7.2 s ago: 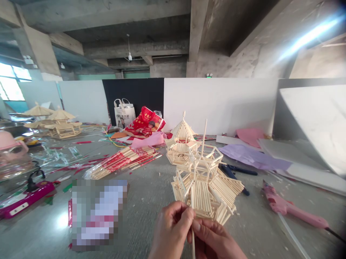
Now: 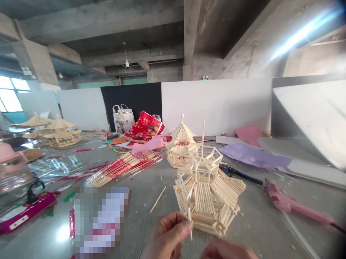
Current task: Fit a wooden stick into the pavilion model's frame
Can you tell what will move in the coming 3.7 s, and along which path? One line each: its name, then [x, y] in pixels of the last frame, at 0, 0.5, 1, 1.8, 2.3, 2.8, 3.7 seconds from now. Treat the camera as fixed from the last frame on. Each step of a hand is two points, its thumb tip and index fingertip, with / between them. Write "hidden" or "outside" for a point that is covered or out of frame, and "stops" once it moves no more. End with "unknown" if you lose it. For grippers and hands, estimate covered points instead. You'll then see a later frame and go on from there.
thin wooden stick: [190, 223] [193, 210] [193, 204] [191, 204] [194, 201] stops
left hand: [192, 221]/[188, 233] [196, 206]/[191, 214] [194, 200]/[188, 212] [194, 199]/[189, 214] [193, 199]/[188, 216] [193, 200]/[189, 215] [193, 202]/[191, 217]

